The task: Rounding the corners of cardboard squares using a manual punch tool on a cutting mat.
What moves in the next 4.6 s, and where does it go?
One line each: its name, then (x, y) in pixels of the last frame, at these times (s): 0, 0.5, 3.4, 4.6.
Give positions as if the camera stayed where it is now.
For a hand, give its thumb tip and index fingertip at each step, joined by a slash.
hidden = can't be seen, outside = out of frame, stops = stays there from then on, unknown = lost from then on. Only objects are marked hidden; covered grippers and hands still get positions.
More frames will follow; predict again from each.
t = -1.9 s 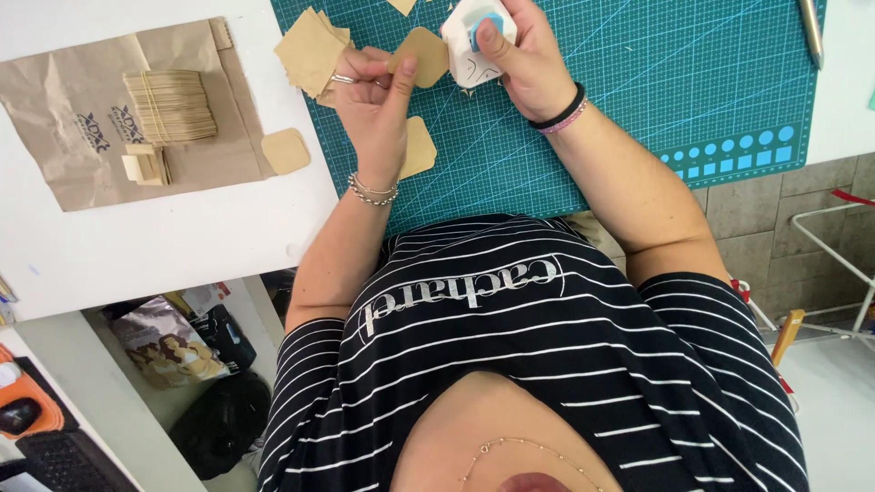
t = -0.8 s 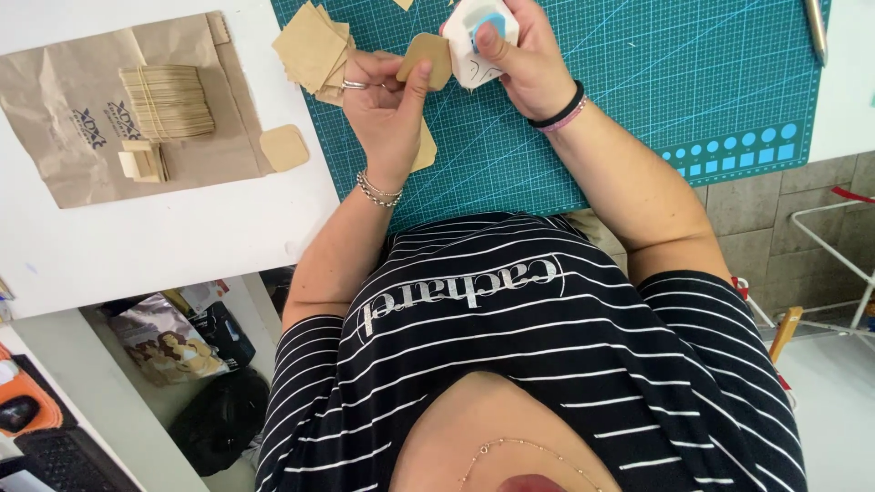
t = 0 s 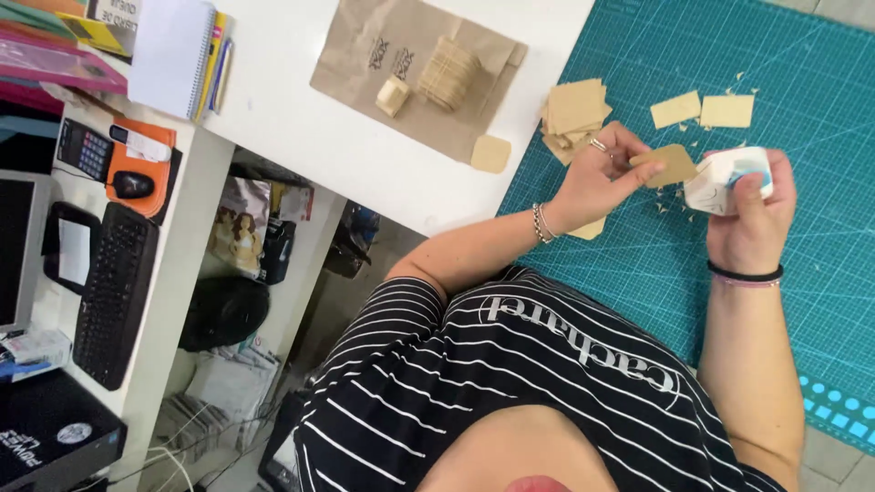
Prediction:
brown cardboard square: (666, 165) (660, 170) (621, 229) (621, 229)
brown cardboard square: hidden hidden (691, 164) (683, 184)
left hand: (656, 169)/(641, 157) (662, 170)/(651, 159) (692, 172)/(683, 146) (694, 190)/(704, 173)
right hand: (747, 178)/(741, 162) (737, 175)/(737, 153) (771, 186)/(766, 165) (743, 189)/(721, 178)

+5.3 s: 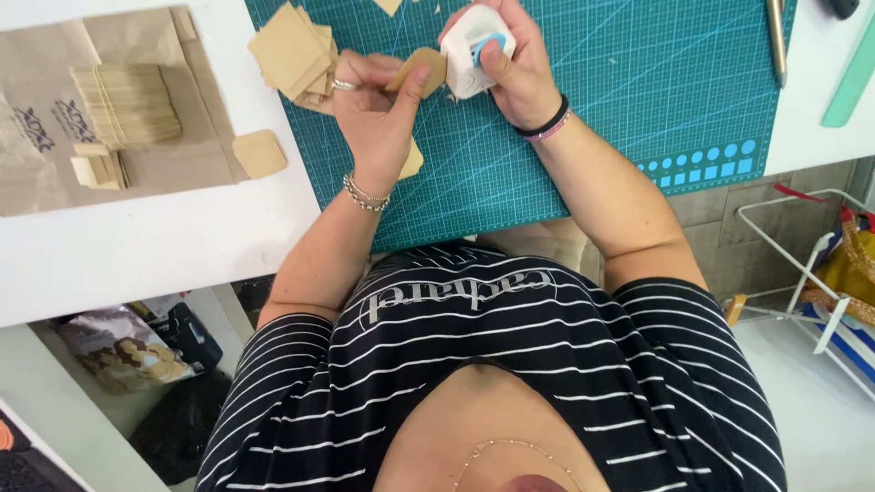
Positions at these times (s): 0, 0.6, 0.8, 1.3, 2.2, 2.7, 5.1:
white and blue corner punch: (476, 51) (481, 59) (485, 61) (494, 49) (487, 61) stops
brown cardboard square: (420, 71) (432, 81) (435, 85) (440, 88) (450, 107) (440, 91) (419, 196)
left hand: (422, 70)/(387, 84) (439, 84)/(402, 101) (439, 81)/(412, 86) (418, 70)/(385, 81) (442, 85)/(439, 60) (419, 74)/(386, 84) (417, 84)/(366, 47)
right hand: (488, 52)/(459, 20) (490, 58)/(465, 41) (485, 54)/(462, 46) (507, 40)/(477, 3) (482, 50)/(463, 37) (491, 42)/(466, 31) (507, 33)/(489, 6)

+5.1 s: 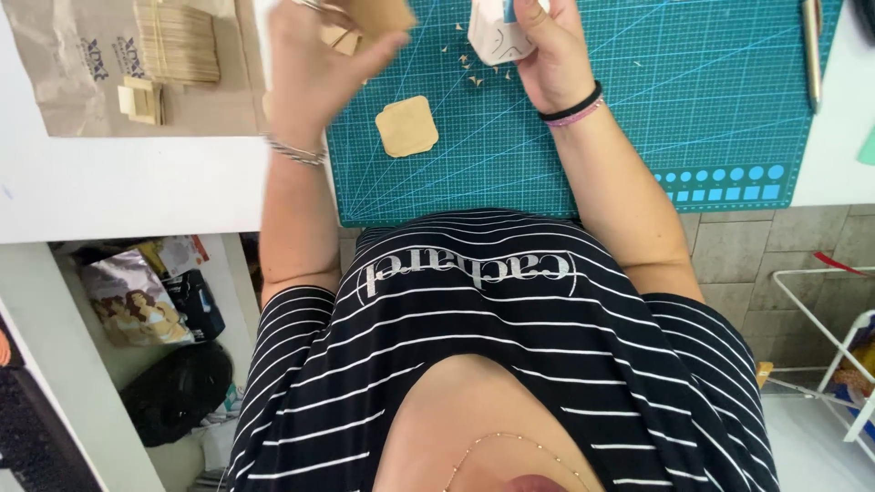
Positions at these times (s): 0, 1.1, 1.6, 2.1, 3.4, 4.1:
brown cardboard square: (381, 16) (444, 31) (444, 24) (450, 42) stops
left hand: (431, 38)/outside (441, 35)/(428, 36) (437, 36)/(420, 38) (456, 49)/(438, 40) (451, 38)/(454, 13) (450, 37)/(418, 44)
right hand: (523, 1)/outside (507, 3)/outside outside (508, 8)/outside (503, 11)/outside (501, 10)/outside

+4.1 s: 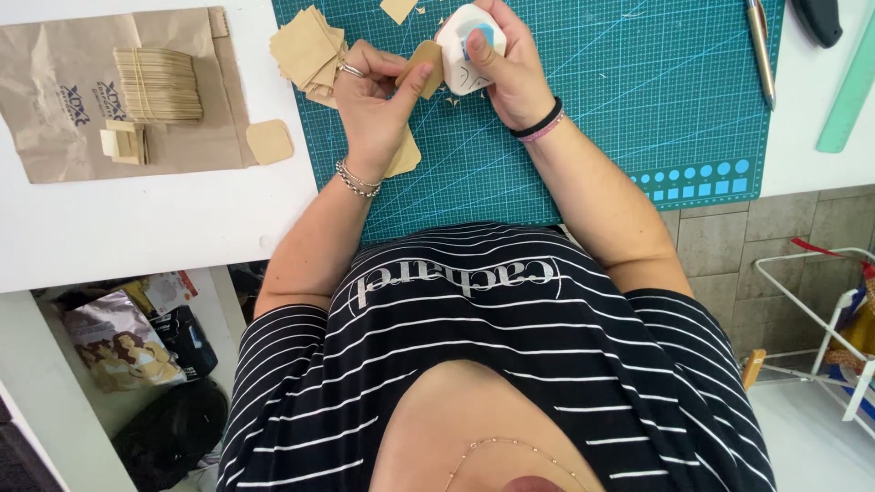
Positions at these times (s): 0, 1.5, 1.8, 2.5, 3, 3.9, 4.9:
brown cardboard square: (422, 68) (422, 69) (424, 71) (392, 155) stops
brown cardboard square: hidden hidden hidden hidden (306, 54) (409, 55) (410, 62)
left hand: (427, 66)/(397, 74) (421, 65)/(392, 79) (424, 65)/(393, 68) (336, 73)/(325, 60) (322, 72)/(294, 38) (425, 64)/(396, 52) (408, 61)/(400, 66)
right hand: (473, 39)/(455, 14) (467, 41)/(456, 26) (463, 36)/(454, 32) (482, 34)/(477, 10) (476, 28)/(461, 6) (480, 26)/(455, 21) (485, 32)/(466, 18)

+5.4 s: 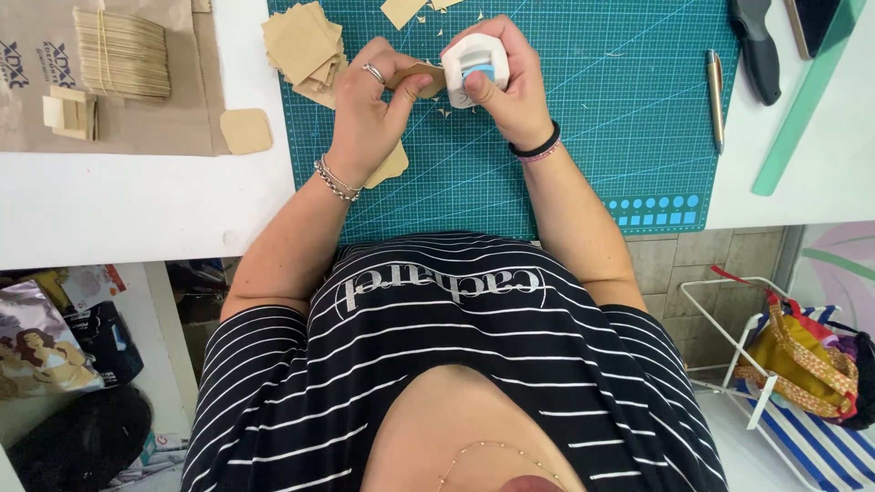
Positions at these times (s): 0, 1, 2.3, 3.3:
white and blue corner punch: (474, 68) (479, 67) (484, 62) (491, 49)
brown cardboard square: (421, 79) (423, 82) (424, 73) (409, 50)
left hand: (426, 73)/(428, 71) (432, 74)/(428, 78) (436, 74)/(432, 76) (400, 52)/(400, 46)
right hand: (472, 80)/(460, 50) (482, 63)/(471, 49) (489, 66)/(475, 37) (519, 39)/(486, 24)

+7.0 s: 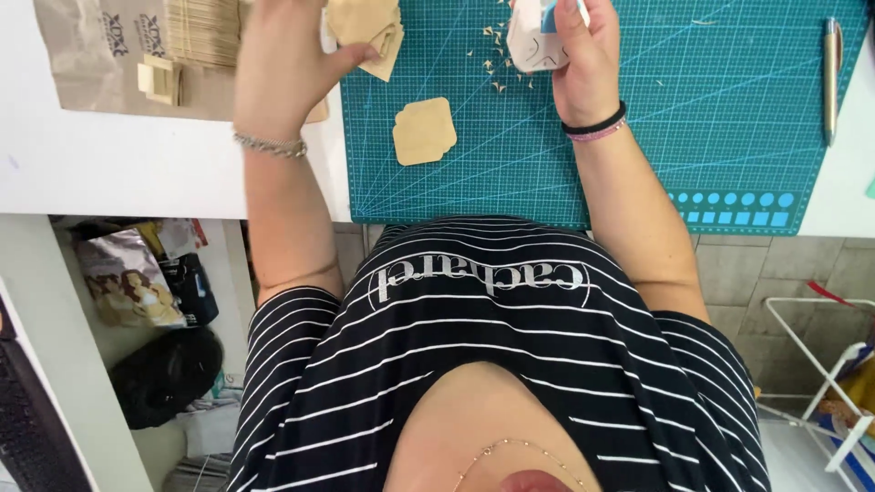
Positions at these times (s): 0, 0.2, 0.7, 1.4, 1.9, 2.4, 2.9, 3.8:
white and blue corner punch: (543, 31) (539, 25) (535, 9) outside (546, 9) (539, 14) (538, 22) (524, 30)
brown cardboard square: (358, 18) (359, 10) (348, 9) outside outside (484, 18) (476, 35) (465, 37)
right hand: (565, 2)/outside outside outside outside outside (557, 2)/outside (553, 2)/(535, 1) (530, 15)/(521, 10)

